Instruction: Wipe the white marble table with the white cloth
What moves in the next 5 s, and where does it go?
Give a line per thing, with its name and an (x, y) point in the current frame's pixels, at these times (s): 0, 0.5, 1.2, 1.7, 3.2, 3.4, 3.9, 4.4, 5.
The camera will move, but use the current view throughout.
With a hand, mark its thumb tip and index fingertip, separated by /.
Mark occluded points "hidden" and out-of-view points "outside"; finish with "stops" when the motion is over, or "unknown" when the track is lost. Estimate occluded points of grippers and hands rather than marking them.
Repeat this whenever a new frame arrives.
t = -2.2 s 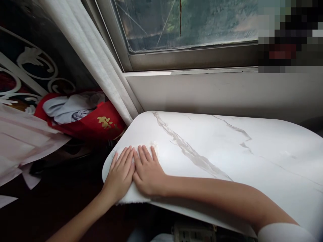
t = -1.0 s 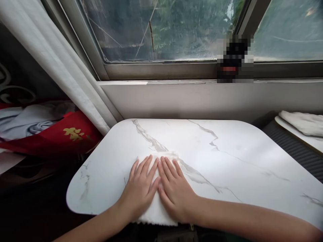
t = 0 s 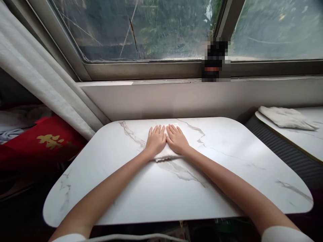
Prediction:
white folded cloth: (167, 144) (188, 187) (184, 134) (222, 197) (250, 173) (234, 144) (234, 132) (258, 188) (204, 127)
left hand: (164, 134)/(165, 127) (188, 173)/(188, 156) (185, 127)/(183, 121) (227, 191)/(218, 166) (257, 167)/(250, 151) (239, 137)/(233, 128) (238, 128)/(232, 120) (268, 185)/(261, 163) (207, 123)/(204, 116)
right hand: (167, 136)/(167, 127) (189, 175)/(184, 156) (187, 128)/(184, 121) (225, 188)/(222, 168) (256, 165)/(248, 149) (238, 135)/(231, 127) (239, 128)/(233, 120) (267, 186)/(265, 165) (208, 123)/(205, 117)

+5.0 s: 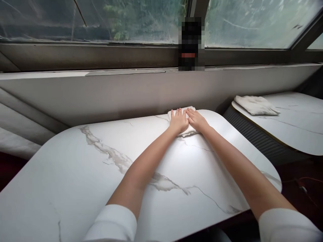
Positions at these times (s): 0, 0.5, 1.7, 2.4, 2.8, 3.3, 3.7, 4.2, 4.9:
white folded cloth: (185, 122) (190, 146) (157, 131) (131, 179) (124, 131) (97, 223) (88, 175) (84, 141) (24, 213)
left hand: (187, 118)/(184, 111) (194, 140)/(191, 128) (154, 123)/(154, 116) (130, 164)/(130, 149) (122, 123)/(124, 116) (96, 206)/(107, 177) (84, 165)/(91, 149) (77, 135)/(84, 126) (21, 199)/(38, 175)
right hand: (189, 118)/(186, 111) (195, 140)/(191, 126) (158, 127)/(156, 117) (132, 172)/(129, 153) (123, 126)/(124, 117) (93, 231)/(96, 190) (84, 167)/(89, 150) (77, 137)/(83, 126) (13, 205)/(30, 177)

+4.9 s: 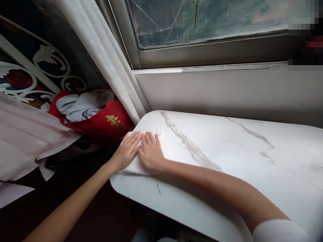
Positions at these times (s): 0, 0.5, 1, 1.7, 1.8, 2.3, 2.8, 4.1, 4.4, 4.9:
white folded cloth: (139, 154) (161, 121) (174, 196) (191, 123) (194, 127) (226, 213) (224, 127) (265, 135) (291, 160) outside
left hand: (139, 145)/(144, 135) (161, 116)/(163, 110) (171, 185)/(175, 165) (192, 117)/(193, 111) (193, 121)/(194, 115) (224, 199)/(228, 176) (225, 121)/(224, 113) (269, 128)/(266, 120) (299, 151)/(291, 136) outside
right hand: (139, 147)/(143, 135) (162, 118)/(165, 110) (176, 195)/(171, 169) (195, 119)/(195, 111) (196, 123)/(196, 114) (231, 207)/(226, 177) (228, 122)/(225, 113) (276, 128)/(269, 120) (303, 153)/(291, 138) outside

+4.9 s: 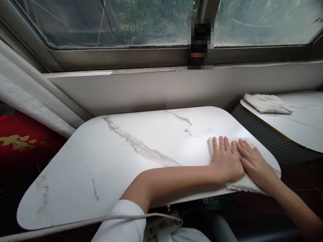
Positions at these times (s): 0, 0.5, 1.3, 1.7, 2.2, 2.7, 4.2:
white folded cloth: (236, 165) (215, 119) (233, 162) (198, 117) (203, 149) (178, 142) (145, 121)
left hand: (241, 157)/(234, 141) (217, 113)/(210, 107) (239, 156)/(233, 140) (199, 112)/(197, 106) (205, 144)/(202, 131) (177, 137)/(178, 126) (142, 111)/(144, 109)
right hand: (241, 154)/(233, 141) (218, 113)/(210, 107) (239, 155)/(233, 138) (201, 111)/(197, 106) (206, 144)/(201, 129) (180, 136)/(178, 125) (142, 119)/(144, 109)

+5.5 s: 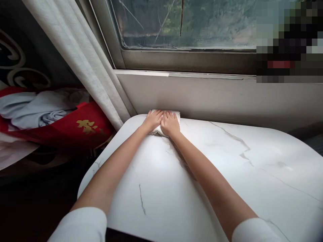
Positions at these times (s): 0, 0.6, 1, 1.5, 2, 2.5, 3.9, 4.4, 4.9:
white folded cloth: (163, 124) (112, 199) (134, 136) (146, 135) (167, 201) (175, 125) (201, 131) outside (226, 137)
left hand: (161, 116)/(164, 112) (108, 183)/(120, 163) (134, 128)/(138, 121) (145, 127)/(148, 120) (162, 183)/(166, 162) (174, 118)/(177, 113) (202, 125)/(200, 118) outside/(265, 206) (228, 131)/(225, 122)
right hand: (162, 119)/(164, 112) (96, 208)/(112, 169) (134, 130)/(136, 122) (147, 129)/(148, 121) (167, 192)/(161, 166) (177, 119)/(177, 113) (204, 126)/(202, 118) outside/(269, 213) (230, 131)/(225, 122)

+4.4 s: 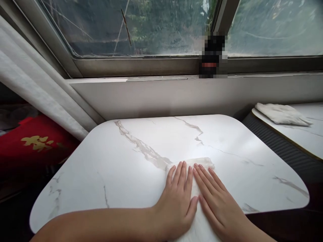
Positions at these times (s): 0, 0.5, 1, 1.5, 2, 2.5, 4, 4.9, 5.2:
white folded cloth: (195, 202) (186, 128) (201, 148) (218, 161) (207, 123) (249, 171) (256, 180) (209, 132) (218, 183)
left hand: (197, 200)/(198, 170) (186, 122)/(184, 115) (202, 141)/(199, 130) (222, 148)/(215, 138) (211, 115)/(206, 112) (265, 164)/(247, 147) (262, 172)/(253, 155) (210, 125)/(206, 119) (222, 175)/(219, 156)
right hand: (200, 199)/(196, 173) (188, 122)/(184, 115) (204, 141)/(200, 130) (220, 150)/(213, 137) (209, 118)/(206, 112) (252, 166)/(245, 148) (261, 178)/(263, 159) (211, 129)/(209, 121) (221, 181)/(218, 159)

